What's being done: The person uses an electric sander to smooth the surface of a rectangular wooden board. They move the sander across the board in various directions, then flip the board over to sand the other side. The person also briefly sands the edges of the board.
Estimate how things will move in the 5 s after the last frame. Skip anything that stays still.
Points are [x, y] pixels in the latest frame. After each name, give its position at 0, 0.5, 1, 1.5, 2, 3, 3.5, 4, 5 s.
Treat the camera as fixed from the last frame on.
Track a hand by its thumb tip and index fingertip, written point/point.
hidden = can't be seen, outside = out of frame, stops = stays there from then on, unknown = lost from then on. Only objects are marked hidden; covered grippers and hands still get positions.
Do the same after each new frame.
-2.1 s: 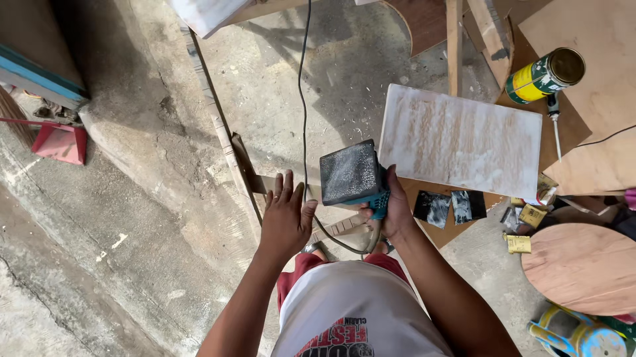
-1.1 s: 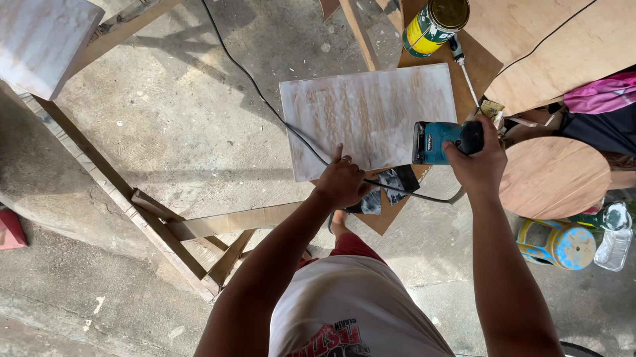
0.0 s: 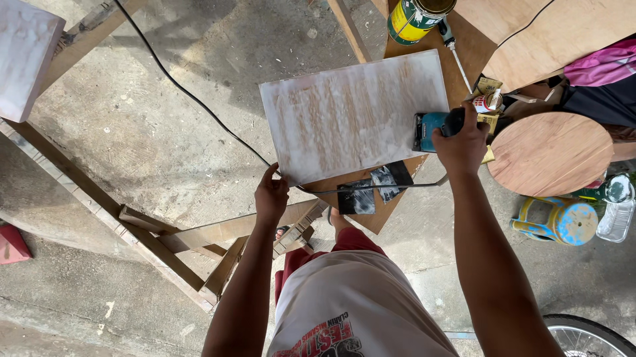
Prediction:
teal corded electric sander: [437, 130] [314, 150] [283, 97] [337, 119] [435, 80] [396, 67] [295, 96] [283, 98] [297, 109]
whitewashed rectangular wooden board: [355, 117] [358, 117] [362, 119] [357, 118] [369, 121] [369, 125] [370, 122] [368, 121] [383, 121]
left hand: [284, 179]/[278, 167] [282, 179]/[277, 165] [278, 185]/[277, 164] [272, 119]/[266, 113] [297, 131]/[287, 122] [298, 132]/[286, 124] [244, 119]/[286, 116] [252, 126]/[283, 124] [264, 128]/[299, 128]
right hand: [437, 133]/[463, 104] [316, 163]/[313, 126] [282, 101]/[275, 64] [340, 125]/[347, 85] [439, 79]/[469, 50] [398, 67]/[414, 28] [298, 98]/[296, 57] [287, 102]/[280, 61] [301, 114]/[300, 74]

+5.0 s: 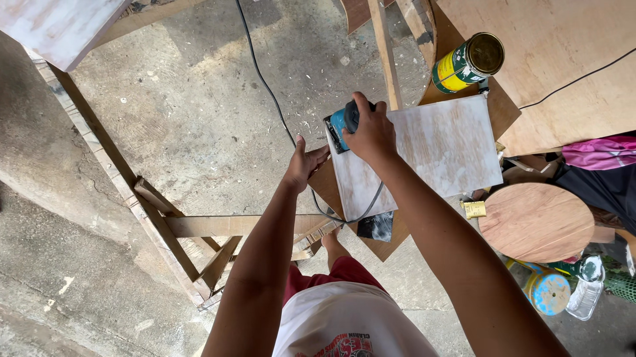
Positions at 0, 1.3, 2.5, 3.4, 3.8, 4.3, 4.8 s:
teal corded electric sander: [344, 125] [360, 154] [361, 211] [442, 187] [486, 167] [464, 183] [497, 166]
whitewashed rectangular wooden board: [415, 156] [416, 157] [419, 157] [429, 158] [435, 155] stops
left hand: [299, 135]/[329, 143] [304, 138]/[331, 146] [316, 166]/[321, 151] [363, 214]/[366, 175] stops
right hand: [346, 131]/[355, 94] [363, 160]/[375, 124] [363, 223]/[371, 188] [442, 192]/[467, 168] [487, 167]/[521, 151] [463, 188]/[491, 166] [499, 167]/[533, 152]

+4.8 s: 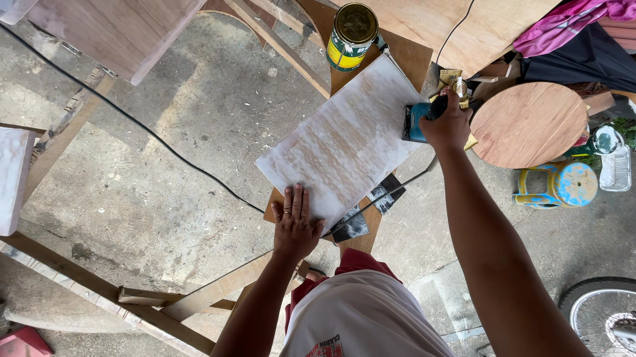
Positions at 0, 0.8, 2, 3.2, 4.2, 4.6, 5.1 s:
teal corded electric sander: [422, 119] [390, 69] [268, 152] [364, 182] [382, 170] [429, 114] [393, 74]
left hand: [324, 224]/[307, 190] [325, 220]/[305, 189] [322, 227]/[312, 199] [312, 236]/[308, 222] [315, 207]/[288, 179] stops
right hand: [424, 119]/[447, 91] [389, 65]/[410, 35] [273, 160]/[263, 124] [366, 188]/[378, 154] [384, 175]/[401, 144] [435, 110]/[460, 87] [394, 65]/[418, 44]

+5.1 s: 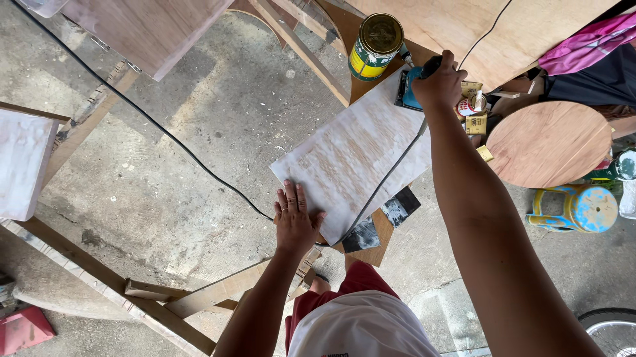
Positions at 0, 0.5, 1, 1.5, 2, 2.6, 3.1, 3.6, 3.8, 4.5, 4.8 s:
teal corded electric sander: [414, 85] [405, 99] [301, 151] [320, 223] [297, 203] [263, 169] [271, 162] [317, 242] [344, 228] [292, 153] [280, 200]
left hand: [326, 213]/[297, 185] [317, 212]/[298, 183] [293, 212]/[292, 196] [285, 239]/[275, 225] [267, 244]/[265, 240] [241, 238]/[244, 241] [239, 236]/[243, 238] [278, 233]/[281, 228] [291, 226]/[293, 216] [258, 230]/[258, 214] [252, 226]/[251, 214]
right hand: [417, 76]/[443, 56] [408, 94]/[432, 66] [303, 154]/[305, 117] [319, 231]/[327, 193] [294, 209]/[289, 189] [253, 163]/[263, 151] [262, 154]/[270, 144] [314, 247]/[324, 233] [343, 226]/[356, 216] [286, 141]/[295, 134] [272, 210]/[276, 196]

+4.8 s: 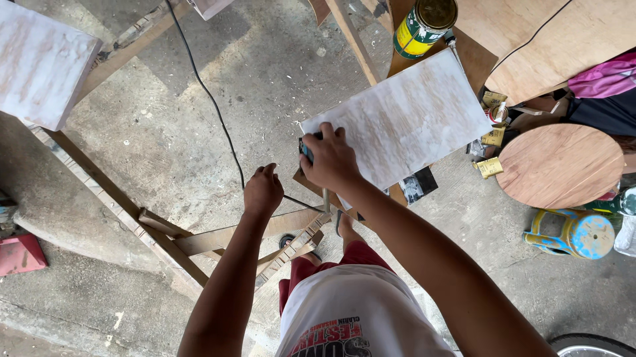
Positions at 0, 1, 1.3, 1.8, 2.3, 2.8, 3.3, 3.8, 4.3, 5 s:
teal corded electric sander: [311, 150] [343, 153] [410, 152] [414, 125] [413, 153] [469, 116] [424, 138] [479, 118] [489, 125] [482, 94]
left hand: [274, 176]/[274, 166] [300, 170]/[295, 155] [359, 174]/[354, 154] [355, 170]/[352, 151] [345, 166]/[330, 134] stops
right hand: [302, 158]/[308, 145] [335, 156]/[340, 145] [415, 147]/[423, 140] [419, 118]/[426, 111] [415, 152]/[424, 144] [485, 98]/[492, 99] [428, 133]/[437, 127] [493, 101]/[502, 102] [509, 108]/[515, 110] [496, 72]/[500, 75]

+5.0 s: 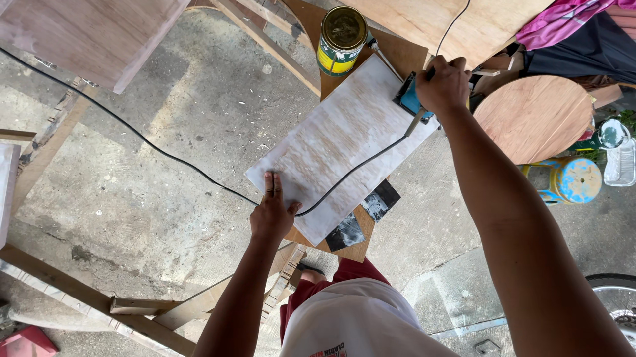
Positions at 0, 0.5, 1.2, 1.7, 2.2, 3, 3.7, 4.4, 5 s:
teal corded electric sander: [415, 96] [420, 99] [373, 152] [420, 119] [411, 125] [373, 82] [349, 173] [389, 142] [406, 147]
left hand: [299, 203]/[275, 175] [295, 196]/[276, 175] [291, 191]/[276, 174] [295, 192]/[275, 175] [295, 191]/[275, 174] [294, 191]/[276, 174] [283, 209]/[273, 187] [304, 209]/[287, 185] [308, 209]/[285, 181]
right hand: [422, 72]/[427, 73] [430, 77]/[437, 76] [376, 147]/[382, 140] [427, 102]/[437, 100] [417, 112]/[425, 109] [372, 68]/[377, 60] [353, 174]/[358, 159] [394, 132]/[404, 122] [410, 143]/[420, 132]

